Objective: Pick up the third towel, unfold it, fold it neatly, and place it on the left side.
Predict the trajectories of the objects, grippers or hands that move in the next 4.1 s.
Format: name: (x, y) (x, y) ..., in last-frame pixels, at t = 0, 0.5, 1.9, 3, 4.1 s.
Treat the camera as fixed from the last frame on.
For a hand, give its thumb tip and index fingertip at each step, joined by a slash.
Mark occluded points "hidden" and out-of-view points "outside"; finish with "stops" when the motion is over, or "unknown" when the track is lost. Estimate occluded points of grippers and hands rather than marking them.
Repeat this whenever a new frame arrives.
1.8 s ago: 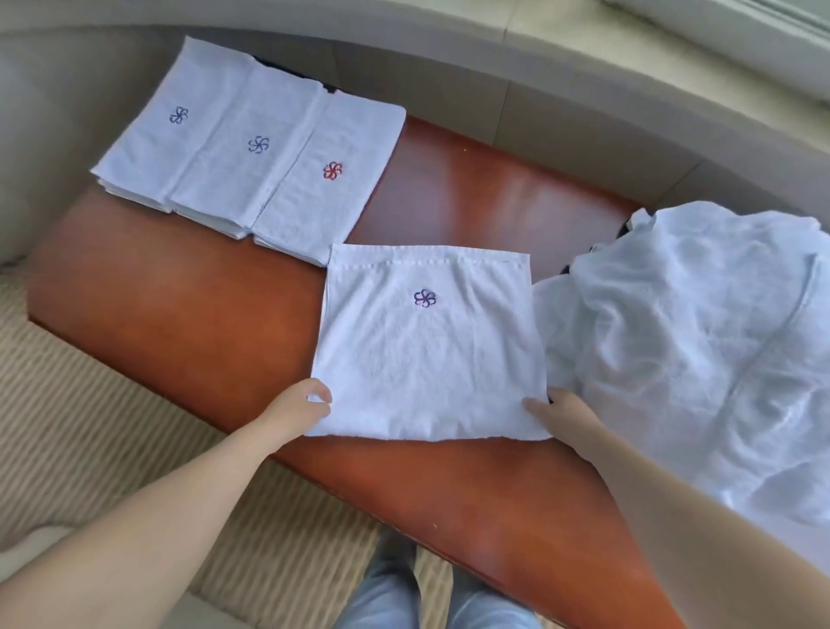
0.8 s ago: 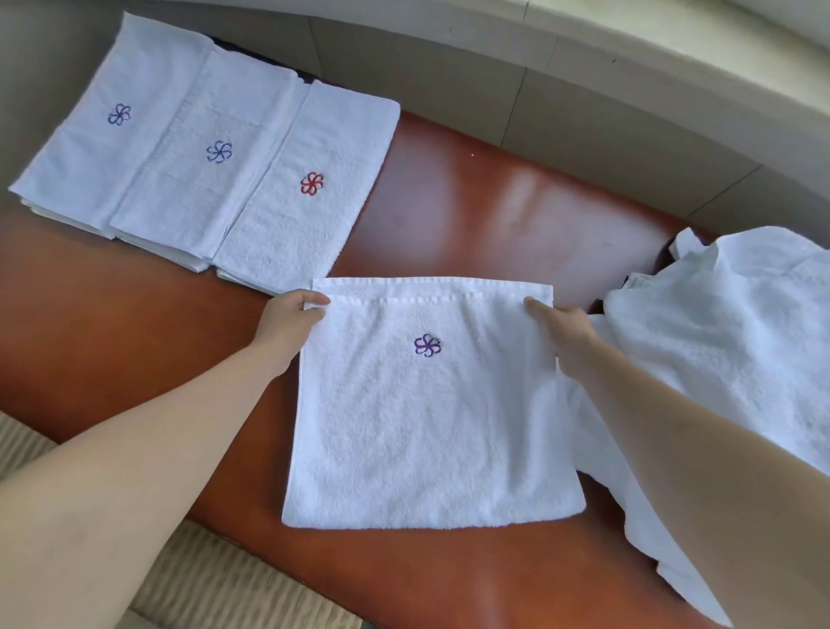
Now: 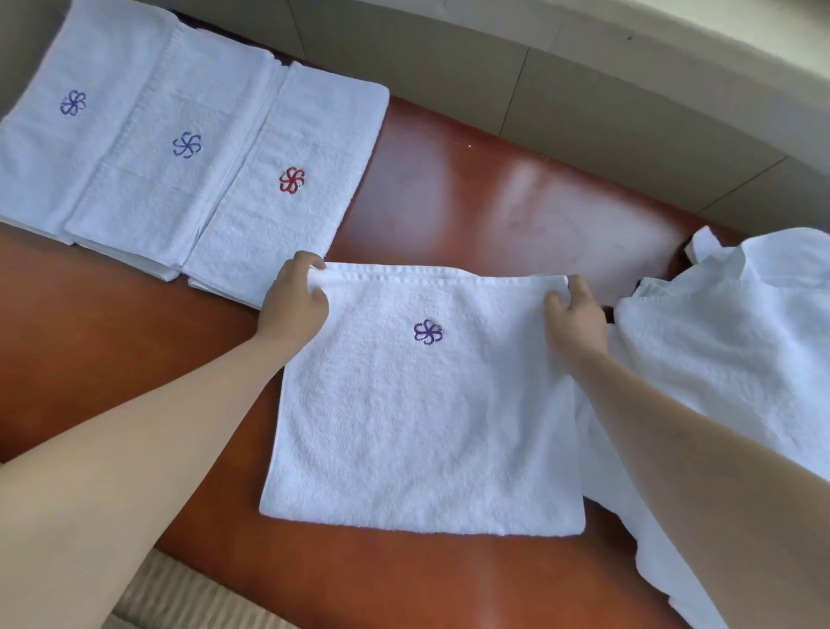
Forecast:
white towel with purple flower: (428, 399) (427, 400) (437, 406) (420, 623) (404, 516)
left hand: (312, 291)/(322, 271) (320, 275)/(324, 272) (245, 253)/(213, 256) outside (262, 477)/(253, 462)
right hand: (556, 298)/(554, 294) (553, 310)/(554, 307) (677, 282)/(683, 294) outside (534, 441)/(542, 447)

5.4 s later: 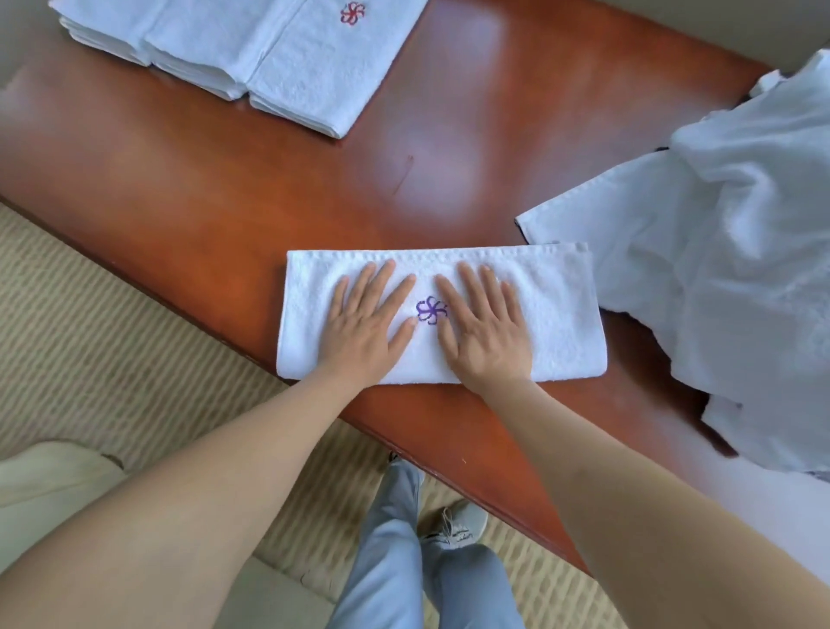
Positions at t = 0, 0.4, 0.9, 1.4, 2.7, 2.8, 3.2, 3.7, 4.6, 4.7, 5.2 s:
white towel with purple flower: (438, 314) (438, 315) (443, 320) (438, 315) (111, 55) (78, 28) outside outside outside outside (357, 42)
left hand: (408, 319)/(405, 277) (369, 317)/(355, 275) (513, 283)/(518, 234) (565, 278)/(555, 258) outside outside outside outside outside outside outside
right hand: (447, 319)/(447, 280) (533, 327)/(547, 284) (590, 346)/(624, 336) (584, 352)/(589, 350) outside outside outside outside outside outside outside

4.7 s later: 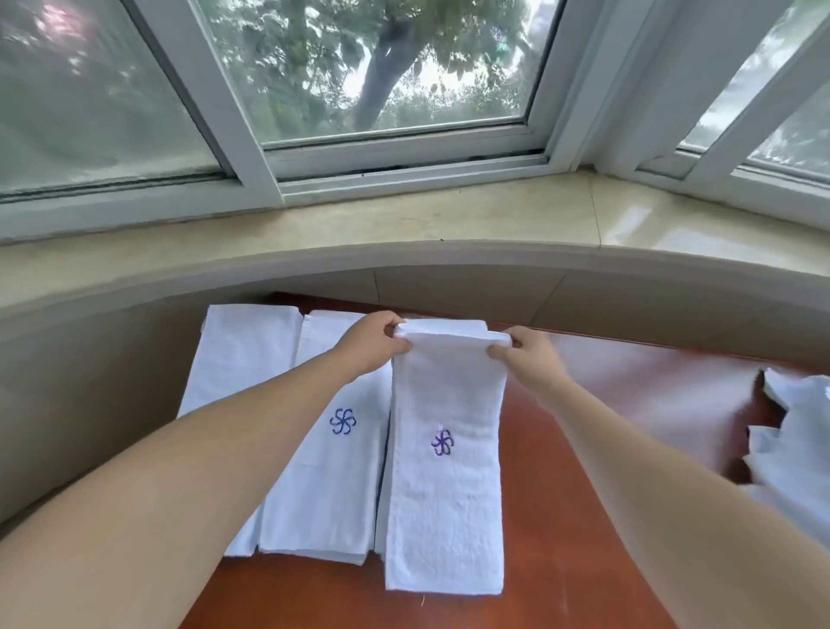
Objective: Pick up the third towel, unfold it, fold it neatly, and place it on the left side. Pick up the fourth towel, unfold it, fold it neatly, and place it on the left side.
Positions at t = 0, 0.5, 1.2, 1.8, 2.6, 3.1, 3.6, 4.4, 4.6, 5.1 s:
white towel with purple flower: (445, 447) (443, 438) (443, 429) (443, 431) (440, 440) stops
left hand: (412, 344)/(404, 332) (409, 326)/(400, 326) (403, 392)/(411, 383) (397, 506)/(413, 473) outside/(428, 584) outside outside outside outside outside
right hand: (491, 350)/(492, 349) (479, 329)/(482, 334) (479, 415)/(493, 404) (480, 530)/(478, 513) outside/(489, 576) outside outside outside outside outside

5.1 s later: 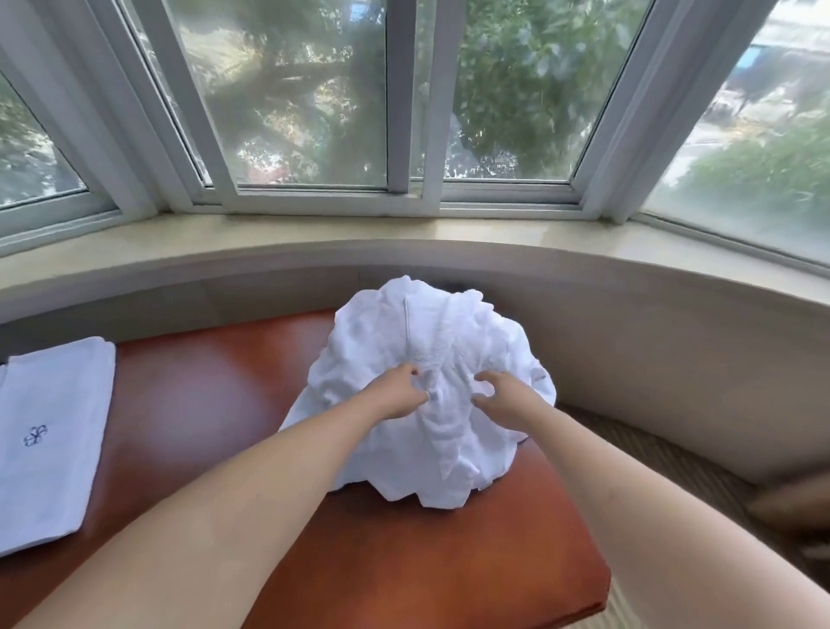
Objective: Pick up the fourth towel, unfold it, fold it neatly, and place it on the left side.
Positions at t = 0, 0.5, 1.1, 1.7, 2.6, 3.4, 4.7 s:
white towel with red flower: (438, 383) (443, 372) (380, 377) (123, 505) outside (108, 486) (231, 493)
left hand: (424, 393)/(415, 371) (432, 390)/(427, 379) (327, 295)/(332, 265) (4, 389)/(13, 348) outside outside/(14, 482) (197, 547)/(199, 566)
right hand: (472, 395)/(477, 375) (475, 373)/(467, 369) (419, 285)/(410, 286) (214, 482)/(204, 429) (112, 364)/(111, 356) (236, 430)/(218, 403) (296, 434)/(301, 431)

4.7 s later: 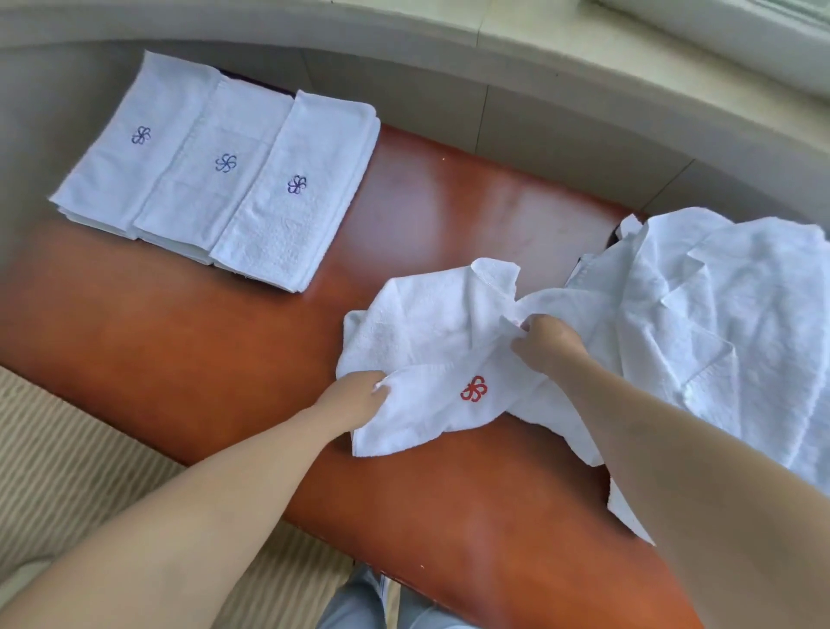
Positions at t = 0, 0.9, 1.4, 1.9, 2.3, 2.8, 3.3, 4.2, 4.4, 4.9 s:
white towel with red flower: (434, 357) (306, 230) (303, 553) (352, 472) (367, 431) (373, 422) (381, 402) (388, 397) stops
left hand: (387, 384)/(382, 401) outside (115, 491)/(156, 470) (247, 407)/(255, 397) (286, 335)/(287, 350) (296, 329)/(296, 341) (293, 311)/(278, 322) (308, 301)/(306, 309) (301, 298)/(300, 307) (289, 300)/(296, 304)

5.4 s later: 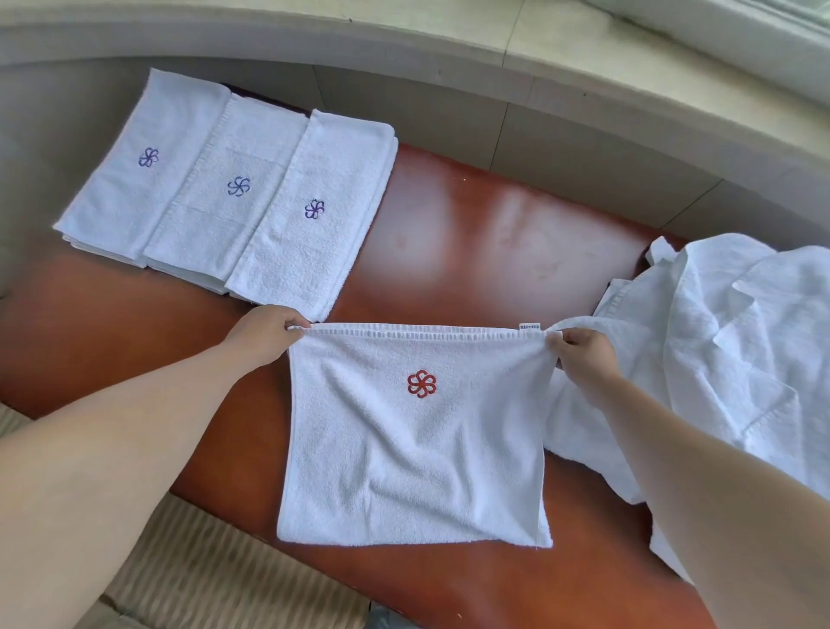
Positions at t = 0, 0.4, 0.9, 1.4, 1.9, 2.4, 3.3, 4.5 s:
white towel with red flower: (418, 434) (411, 399) (420, 364) (398, 481) (415, 517) (428, 498) (430, 485) (419, 484)
left hand: (301, 328)/(307, 329) (245, 292)/(253, 285) (193, 372)/(221, 368) (255, 557)/(258, 562) (321, 600)/(309, 592) (464, 404)/(466, 399) (485, 370)/(485, 371) (434, 479)/(437, 436)
right hand: (553, 339)/(552, 360) (615, 314)/(605, 318) (680, 433)/(665, 433) (550, 578)/(546, 585) (562, 607)/(551, 594) (526, 429)/(520, 430) (543, 378)/(535, 371) (534, 523)/(549, 526)

